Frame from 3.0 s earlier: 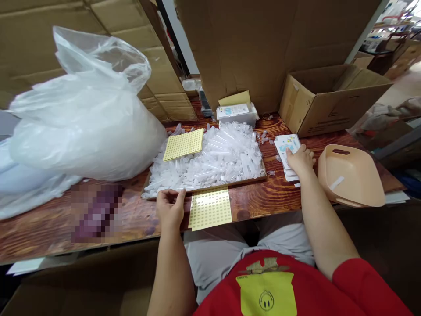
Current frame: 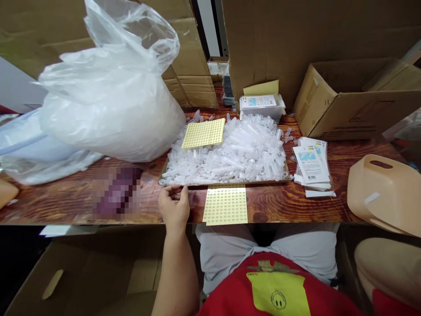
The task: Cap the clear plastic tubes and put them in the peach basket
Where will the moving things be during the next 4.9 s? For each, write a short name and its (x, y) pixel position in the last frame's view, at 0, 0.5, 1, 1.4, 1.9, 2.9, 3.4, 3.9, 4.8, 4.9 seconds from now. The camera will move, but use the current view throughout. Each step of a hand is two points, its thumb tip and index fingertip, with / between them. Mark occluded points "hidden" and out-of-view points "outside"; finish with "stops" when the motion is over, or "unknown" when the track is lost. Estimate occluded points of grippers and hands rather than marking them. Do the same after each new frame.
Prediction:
clear plastic tube: hidden hidden hidden hidden hidden hidden hidden (205, 175) (227, 199) (228, 196)
left hand: (186, 185)/(179, 187) (188, 187)/(163, 187) (188, 189)/(164, 188) (176, 181)/(179, 179) (178, 177)/(179, 174) (205, 169)/(204, 165) (180, 183)/(180, 179) (176, 185)/(185, 182) (216, 199)/(218, 199) (212, 193)/(216, 192)

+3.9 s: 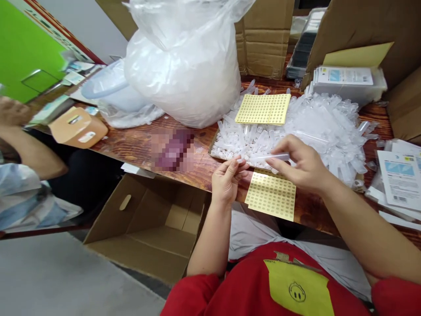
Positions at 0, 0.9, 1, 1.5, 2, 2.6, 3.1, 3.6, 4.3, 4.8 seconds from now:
clear plastic tube: (270, 158) (294, 193) (291, 189) (299, 182) (290, 170) (287, 172) (301, 178) (300, 188) (304, 193) (349, 122)
left hand: (238, 160)/(239, 158) (286, 190)/(285, 189) (276, 180)/(278, 180) (238, 160)/(241, 159) (239, 153)/(240, 150) (273, 177)/(273, 166) (289, 183)/(286, 175) (293, 191)/(293, 183) (290, 193)/(296, 189) (242, 154)/(243, 156)
right hand: (265, 159)/(270, 157) (295, 197)/(285, 191) (300, 190)/(289, 187) (300, 186)/(299, 178) (287, 175)/(285, 168) (299, 181)/(293, 176) (306, 191)/(307, 177) (308, 195)/(301, 191) (310, 196)/(301, 198) (340, 125)/(348, 125)

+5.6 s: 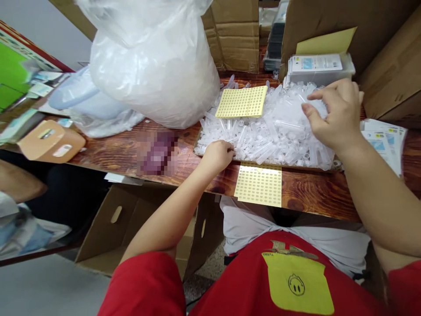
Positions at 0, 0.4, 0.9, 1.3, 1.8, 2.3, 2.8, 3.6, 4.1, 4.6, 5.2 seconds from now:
clear plastic tube: hidden hidden (230, 128) (243, 142) (255, 160) (270, 173) (271, 183) (299, 173) (291, 169) (270, 167) (287, 180)
left hand: (231, 152)/(234, 153) (233, 155)/(234, 155) (227, 150)/(226, 152) (234, 147)/(230, 149) (240, 163)/(248, 163) (254, 165)/(252, 166) (262, 176)/(259, 177) (228, 155)/(238, 155) (231, 152)/(235, 148) (255, 170)/(253, 161) (273, 184)/(274, 176)
right hand: (301, 105)/(305, 101) (245, 139)/(242, 143) (237, 133)/(234, 135) (248, 145)/(246, 143) (262, 164)/(258, 164) (267, 174)/(267, 171) (273, 192)/(272, 183) (296, 170)/(296, 165) (285, 171)/(287, 165) (276, 176)/(275, 171) (288, 183)/(285, 179)

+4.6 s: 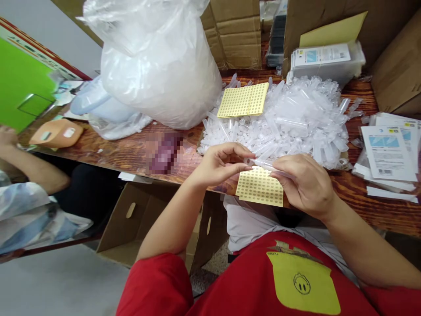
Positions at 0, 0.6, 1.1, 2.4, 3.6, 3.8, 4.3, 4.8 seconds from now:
clear plastic tube: (268, 167) (286, 180) (285, 185) (307, 104) hidden hidden hidden hidden
clear plastic tube: hidden hidden hidden hidden hidden (224, 124) (224, 126) (253, 161)
left hand: (253, 169)/(252, 160) (271, 184)/(273, 176) (280, 195)/(275, 184) (229, 154)/(230, 157) (226, 155)/(233, 154) (226, 156)/(233, 152) (221, 151)/(218, 143) (234, 160)/(233, 154)
right hand: (275, 175)/(272, 171) (286, 183)/(283, 179) (292, 193)/(285, 181) (299, 107)/(310, 100) (241, 130)/(238, 129) (238, 133)/(234, 134) (228, 132)/(230, 133) (255, 169)/(256, 163)

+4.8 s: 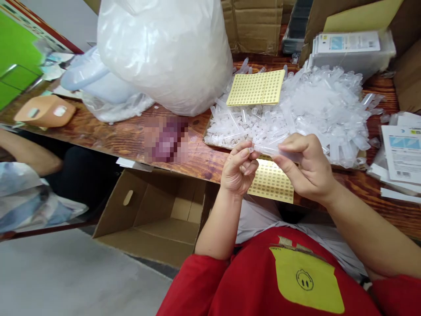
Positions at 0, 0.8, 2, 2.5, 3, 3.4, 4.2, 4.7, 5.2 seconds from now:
clear plastic tube: (275, 153) (305, 186) (321, 165) (310, 161) (306, 155) (292, 147) (306, 152) (298, 158) (294, 165)
left hand: (253, 150)/(250, 143) (282, 182)/(279, 172) (236, 142)/(240, 142) (245, 138)/(250, 137) (244, 131)/(245, 126) (268, 132)/(271, 130) (298, 143)/(290, 145) (290, 154)/(286, 151) (280, 159)/(282, 157)
right hand: (277, 161)/(282, 154) (305, 194)/(317, 188) (309, 168)/(314, 155) (311, 168)/(312, 158) (309, 162)/(308, 152) (302, 156)/(301, 144) (313, 166)/(314, 162) (304, 161)/(299, 168) (304, 171)/(296, 170)

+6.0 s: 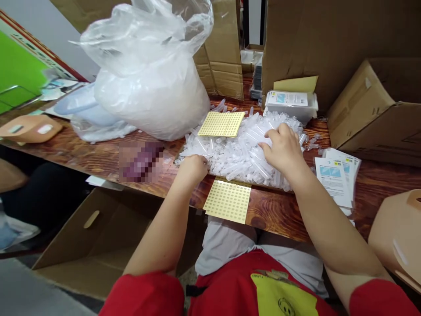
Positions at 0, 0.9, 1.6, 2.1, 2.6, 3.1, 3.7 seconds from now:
clear plastic tube: hidden (245, 153) (224, 177) (229, 183) (250, 187) (255, 175) (263, 174)
left hand: (205, 167)/(208, 167) (201, 165)/(205, 161) (212, 181)/(213, 171) (210, 170)/(220, 177) (214, 165)/(221, 170) (221, 158)/(211, 159) (242, 139)/(244, 141)
right hand: (261, 144)/(263, 140) (238, 155)/(238, 148) (224, 181)/(219, 177) (228, 188)/(229, 181) (248, 187)/(249, 183) (254, 181)/(245, 172) (259, 174)/(255, 165)

